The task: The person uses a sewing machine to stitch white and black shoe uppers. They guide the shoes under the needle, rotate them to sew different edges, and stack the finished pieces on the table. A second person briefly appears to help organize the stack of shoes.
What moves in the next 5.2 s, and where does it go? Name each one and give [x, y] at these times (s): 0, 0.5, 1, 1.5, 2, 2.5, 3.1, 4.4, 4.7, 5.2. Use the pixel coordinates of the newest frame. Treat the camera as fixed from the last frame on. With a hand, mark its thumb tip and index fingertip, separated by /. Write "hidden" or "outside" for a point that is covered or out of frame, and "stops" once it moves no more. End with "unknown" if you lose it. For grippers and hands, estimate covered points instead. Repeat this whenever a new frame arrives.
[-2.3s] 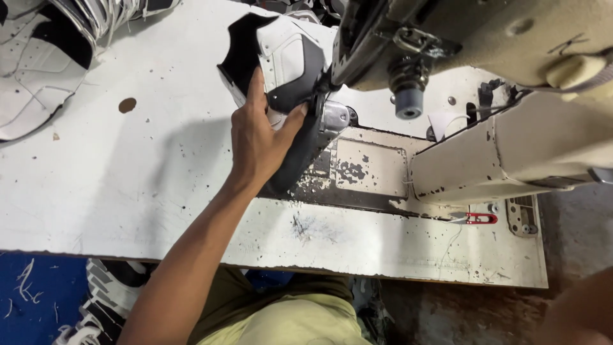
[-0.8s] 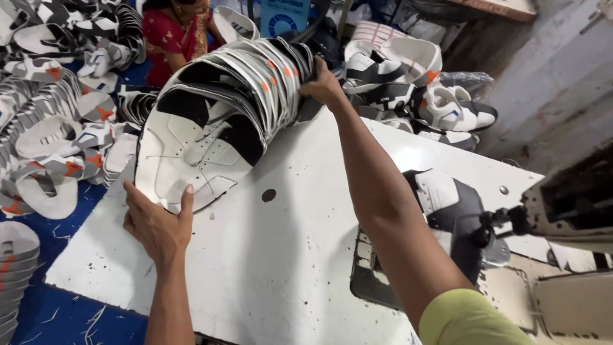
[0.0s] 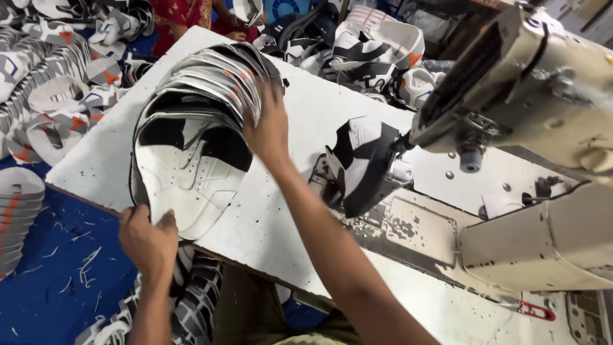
black and white shoe upper: [364, 161] [364, 161] [364, 161] [364, 161] [444, 246] hidden hidden hidden hidden hidden
black and white shoe upper: [190, 174] [309, 225] [382, 221] [380, 191] [377, 198] [387, 197] [387, 172] [380, 219] [389, 216] [391, 217]
short stack of shoe uppers: [211, 101] [237, 105] stops
left hand: [170, 214]/[152, 213] [338, 308]/[318, 267] [404, 222]/[393, 184] [407, 201]/[396, 173] [401, 184]/[388, 167] [374, 239]/[386, 195] [392, 204]/[393, 170] [401, 209]/[385, 176] [374, 245]/[352, 180] [391, 199]/[384, 172]
right hand: [246, 106]/[256, 84] [339, 264]/[339, 258] [420, 216]/[419, 216] [414, 207]/[411, 216] [427, 247]/[436, 222] [383, 247]/[375, 238] [400, 214]/[394, 204] [394, 259]/[387, 249] [405, 238]/[405, 223] [395, 244]/[386, 254]

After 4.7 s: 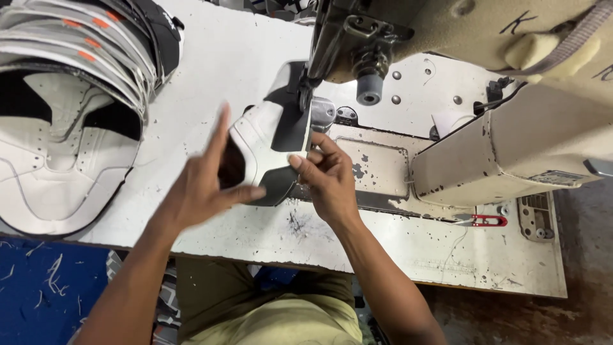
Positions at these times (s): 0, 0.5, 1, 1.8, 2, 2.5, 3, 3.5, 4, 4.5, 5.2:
black and white shoe upper: [270, 139] [271, 139] [261, 127] [266, 138] [266, 150] [267, 126] [275, 62] [331, 143] [371, 202] hidden hidden
black and white shoe upper: [57, 151] [57, 151] [57, 151] [57, 151] [63, 149] [69, 163] [278, 169] [271, 128] [275, 122] [266, 107] [245, 151]
left hand: [262, 175]/[227, 105] [267, 119]/[260, 87] [253, 144]/[219, 107] [160, 102]/[109, 78] [44, 203]/outside [20, 190]/[32, 156] [310, 175]/[278, 127] [294, 149]/[282, 114] [280, 114]/[276, 89] [280, 103]/[278, 78] [268, 157]/[257, 116]
right hand: [292, 160]/[294, 143] [284, 168]/[281, 181] [287, 137]/[281, 143] [289, 151]/[287, 159] [293, 138]/[292, 153] [288, 153]/[290, 171] [336, 146]/[329, 145] [325, 138]/[322, 153] [372, 150]/[373, 146] [277, 155]/[270, 158] [294, 139]/[289, 139]

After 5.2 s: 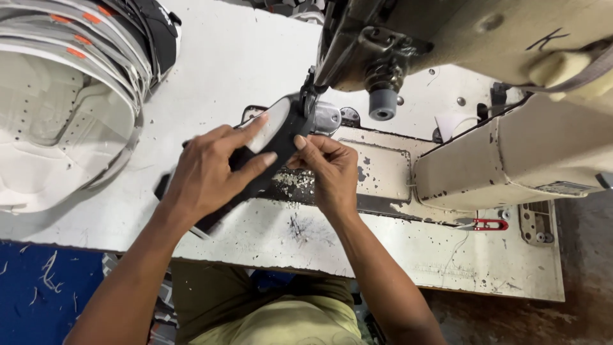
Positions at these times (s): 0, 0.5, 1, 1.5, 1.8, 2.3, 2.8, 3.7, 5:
black and white shoe upper: [251, 153] [277, 149] [281, 155] [271, 141] [268, 135] [282, 119] [272, 152] [286, 93] [271, 95]
short stack of shoe uppers: [79, 46] [79, 46] [79, 46] [79, 46] [79, 46] [79, 46] [79, 46] [79, 46] [135, 106]
white and grey shoe upper with blue stripe: [57, 129] [57, 129] [57, 129] [57, 129] [57, 129] [57, 129] [57, 129] [57, 129] [147, 158]
left hand: [275, 161]/[265, 119] [296, 140]/[279, 99] [272, 188]/[259, 130] [259, 133]/[237, 82] [258, 157]/[224, 104] [289, 103]/[243, 64] [274, 190]/[237, 140] [300, 97]/[260, 57] [95, 187]/[63, 171]
right hand: [302, 143]/[296, 143] [296, 199]/[296, 197] [307, 152]/[305, 141] [278, 174]/[271, 176] [297, 138]/[294, 152] [270, 191]/[271, 192] [301, 154]/[294, 166] [301, 233]/[301, 228] [230, 78]/[217, 42]

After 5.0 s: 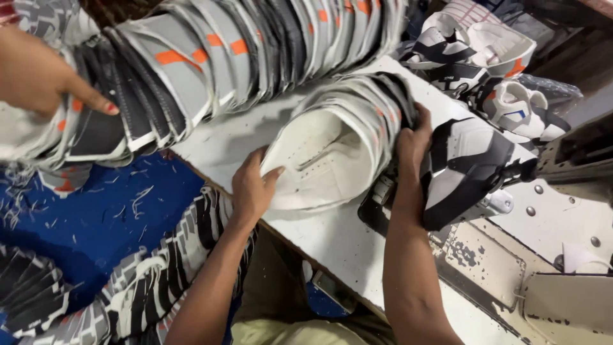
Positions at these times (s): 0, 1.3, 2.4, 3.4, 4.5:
short stack of shoe uppers: [354, 125] [340, 147] stops
long stack of grey and orange shoe uppers: [220, 62] [279, 31] [278, 36] [285, 30] [324, 47]
white and grey shoe upper with blue stripe: [316, 161] [310, 205] stops
left hand: [280, 166]/[266, 144] [266, 83]/[251, 57] [236, 51]/[230, 16] [237, 54]/[232, 17] [287, 66]/[275, 42]
right hand: [407, 130]/[415, 99] [244, 15]/outside [249, 18]/outside [250, 17]/outside [437, 31]/[457, 39]

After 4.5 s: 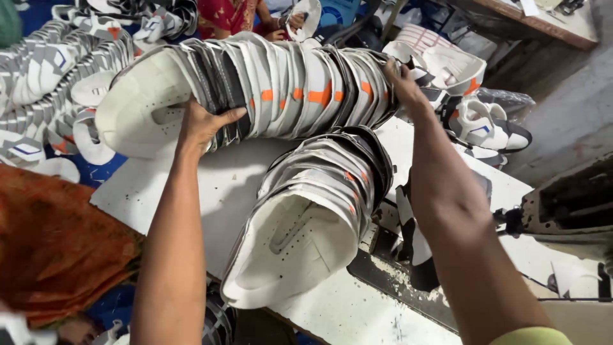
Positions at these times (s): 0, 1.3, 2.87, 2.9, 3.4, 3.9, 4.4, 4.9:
short stack of shoe uppers: [321, 187] [321, 187] [189, 240] [190, 243] [202, 197] [188, 219] [198, 204] [191, 195]
long stack of grey and orange shoe uppers: [278, 91] [223, 125] [243, 96] [241, 98] [252, 84] [265, 91] [271, 99] [269, 98]
white and grey shoe upper with blue stripe: [289, 249] [289, 249] [196, 339] [192, 338] [217, 288] [186, 290] [198, 282] [194, 286]
left hand: [242, 114]/[226, 90] [232, 188]/[199, 190] [252, 258]/[254, 245] [252, 255]/[253, 242] [255, 201]/[248, 193] [255, 236]/[251, 228] [257, 221]/[257, 217] [252, 210]/[242, 195]
right hand: [388, 60]/[408, 63] [344, 117]/[350, 128] [222, 44]/[235, 31] [222, 50]/[238, 36] [219, 46]/[256, 26] outside [296, 61]/[310, 61] [328, 53]/[349, 55]

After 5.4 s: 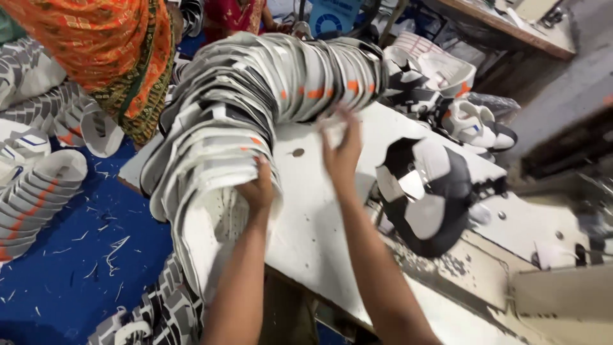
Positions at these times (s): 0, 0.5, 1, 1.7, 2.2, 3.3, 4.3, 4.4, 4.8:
black and white shoe upper: [426, 194] [426, 194] [426, 194] [426, 194] [426, 194] [426, 194] [426, 194] [484, 201] [536, 231]
short stack of shoe uppers: [216, 153] [206, 138] [229, 149] stops
white and grey shoe upper with blue stripe: [218, 225] [207, 231] [236, 228] [224, 218] [267, 241] [438, 236] [438, 208] [434, 200] [427, 205]
left hand: [263, 160]/[248, 150] [247, 147]/[218, 139] [377, 245]/[363, 213] [212, 267]/[180, 271] [274, 297]/[269, 290] [442, 226]/[441, 198] [459, 209]/[449, 185] [453, 207]/[442, 184] [441, 205]/[434, 184]
right hand: [322, 127]/[339, 110] [375, 293]/[374, 285] [444, 244]/[435, 236] [345, 288]/[345, 283] [298, 307]/[300, 280] [461, 248]/[452, 249] [482, 216]/[493, 204] [475, 202]/[479, 189] [530, 248]/[526, 253]

